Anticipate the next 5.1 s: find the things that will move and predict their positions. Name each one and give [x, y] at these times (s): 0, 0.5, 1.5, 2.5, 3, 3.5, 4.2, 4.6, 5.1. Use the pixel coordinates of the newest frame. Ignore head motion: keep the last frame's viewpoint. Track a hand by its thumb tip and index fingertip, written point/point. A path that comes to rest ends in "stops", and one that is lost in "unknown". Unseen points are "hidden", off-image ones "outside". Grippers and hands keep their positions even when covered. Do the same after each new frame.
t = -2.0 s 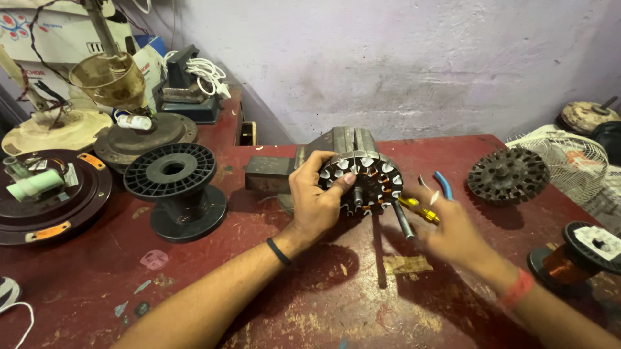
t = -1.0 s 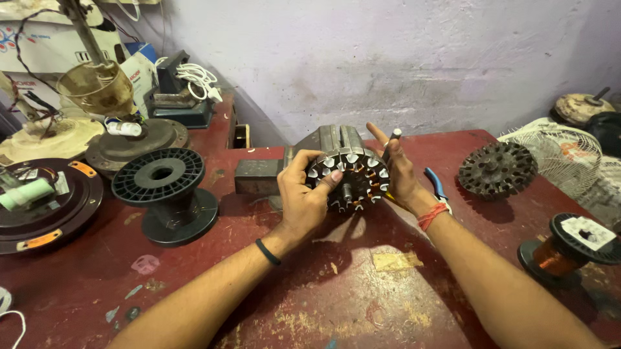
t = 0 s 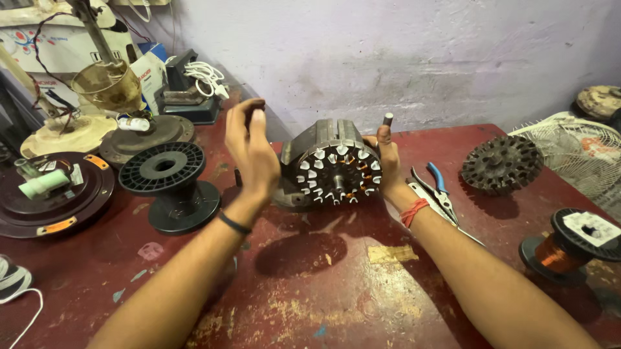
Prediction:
left hand: [257, 115]/[262, 107] [299, 127]/[290, 137] [332, 117]/[314, 132] [316, 110]/[321, 117] [314, 163]/[302, 153] [317, 129]/[322, 134] [341, 117]/[346, 122] [335, 121]/[326, 146] [327, 161]/[334, 142]
right hand: [388, 127]/[352, 142] [381, 113]/[363, 114] [364, 119]/[349, 102] [354, 118]/[348, 116] [373, 88]/[373, 85] [349, 149]/[331, 122] [350, 126]/[346, 121] [359, 152]/[360, 147] [344, 176]/[337, 167]

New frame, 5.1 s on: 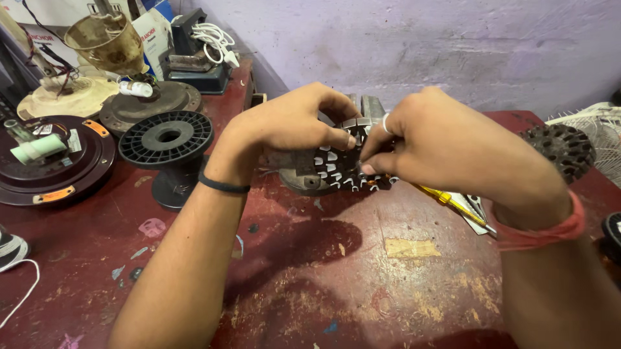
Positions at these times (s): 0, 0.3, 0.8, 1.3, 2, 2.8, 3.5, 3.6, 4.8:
left hand: [349, 146]/[358, 125] [351, 158]/[351, 141] [349, 161]/[370, 133] [352, 157]/[369, 134] [348, 178]/[334, 179] [370, 141]/[347, 162] [362, 128]/[333, 147] [362, 133]/[335, 146] [343, 180]/[331, 191]
right hand: [368, 165]/[361, 153] [373, 150]/[364, 137] [354, 159]/[349, 148] [370, 202]/[353, 201] [354, 273]/[341, 276] [392, 155]/[380, 138] [389, 151]/[372, 115] [389, 152]/[371, 116] [378, 156]/[362, 138]

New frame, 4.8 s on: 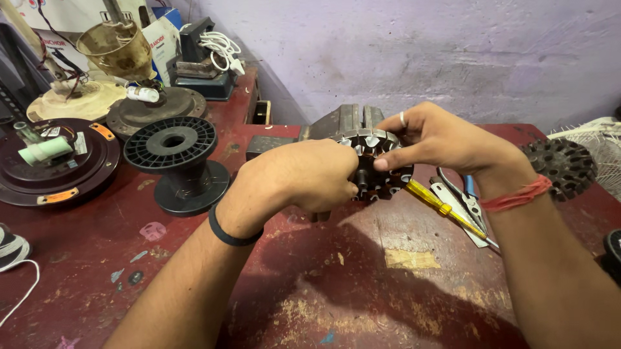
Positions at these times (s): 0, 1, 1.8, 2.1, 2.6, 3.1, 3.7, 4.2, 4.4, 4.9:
empty black plastic spool: [180, 166] [180, 166] [180, 166] [180, 166] [180, 166] [195, 155] [230, 34] [228, 106] [202, 121] [185, 160]
left hand: [344, 189]/[332, 200] [348, 181]/[330, 197] [336, 211]/[326, 223] [336, 226]/[325, 235] [253, 135]/[234, 115] [209, 125]/[194, 110] [178, 16]/outside [192, 74]/[210, 25] [206, 86]/[188, 48] [205, 127]/[183, 121]
right hand: [379, 166]/[364, 148] [373, 160]/[363, 121] [370, 163]/[360, 126] [367, 160]/[364, 124] [359, 192]/[349, 185] [310, 260]/[282, 209] [305, 160]/[339, 91] [366, 123]/[357, 137] [330, 252]/[317, 257] [308, 278]/[276, 272]

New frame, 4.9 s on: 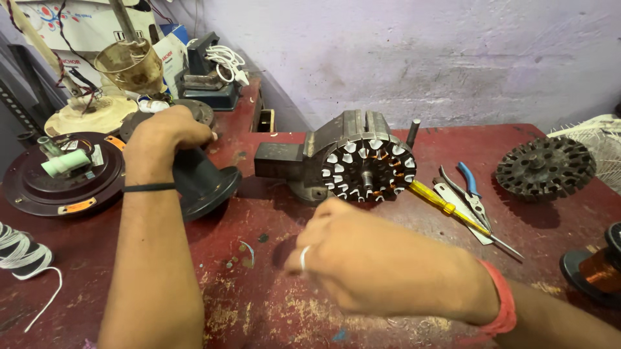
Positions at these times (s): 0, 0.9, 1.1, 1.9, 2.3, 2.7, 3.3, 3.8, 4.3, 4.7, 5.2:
empty black plastic spool: [194, 173] [209, 184] stops
left hand: [212, 139]/[190, 135] [335, 165]/[327, 169] [320, 112]/[326, 130] [290, 187]/[294, 147] [314, 160]/[315, 167] [291, 192]/[294, 187] [299, 188]/[309, 164] [311, 191]/[324, 171] [299, 208]/[304, 210] [306, 216]/[309, 220] [329, 243]/[343, 238]
right hand: [320, 283]/[289, 279] [316, 259]/[293, 252] [361, 149]/[345, 120] [360, 166]/[348, 144] [361, 172]/[346, 144] [358, 169]/[346, 142] [376, 153]/[368, 124] [356, 192]/[340, 170] [364, 190]/[341, 171] [365, 199]/[344, 184] [387, 215]/[381, 216]

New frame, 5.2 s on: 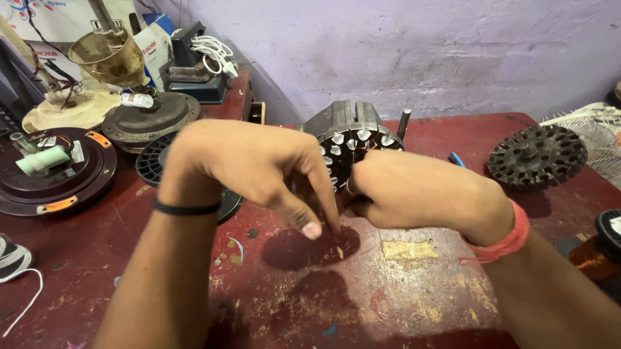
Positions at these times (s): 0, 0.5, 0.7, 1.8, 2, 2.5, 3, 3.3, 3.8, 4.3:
left hand: [314, 234]/[330, 229] [374, 169]/[341, 180] [349, 173]/[340, 171] [355, 131]/[341, 146] [353, 118]/[337, 141] [350, 124]/[335, 141] [333, 156]/[322, 167] [332, 181]/[319, 191] [338, 196]/[322, 204] [357, 180]/[345, 182]
right hand: [375, 205]/[370, 206] [367, 306]/[379, 297] outside/[400, 338] [384, 150]/[375, 138] [382, 151]/[380, 130] [378, 145]/[364, 115] [367, 157]/[353, 129] [370, 159]/[357, 136] [363, 150]/[356, 131] [358, 161]/[351, 142]

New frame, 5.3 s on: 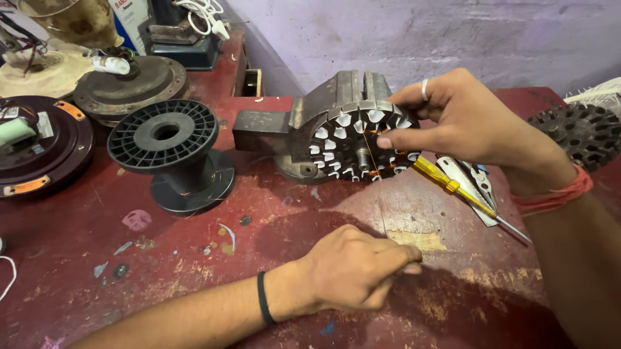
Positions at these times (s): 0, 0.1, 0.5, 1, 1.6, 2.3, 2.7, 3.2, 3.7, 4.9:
thin copper wire: [372, 163] [373, 170] [369, 161] [373, 162] [365, 144] [358, 126] [356, 132] [353, 150] [358, 158] [378, 170]
left hand: [392, 270]/[413, 255] [401, 271]/[402, 256] [382, 216]/[378, 205] [397, 218]/[406, 214] [404, 240]/[404, 244] [351, 140]/[340, 173] [354, 159]/[341, 189] [346, 173]/[344, 198] [353, 192]/[345, 221] [428, 268]/[391, 274]
right hand: [388, 147]/[380, 121] [393, 154]/[383, 113] [400, 139]/[392, 105] [399, 153]/[378, 119] [390, 139]/[381, 129] [387, 128]/[375, 86] [378, 130]/[366, 93] [366, 136]/[365, 105] [369, 142]/[361, 106] [372, 135]/[380, 96]

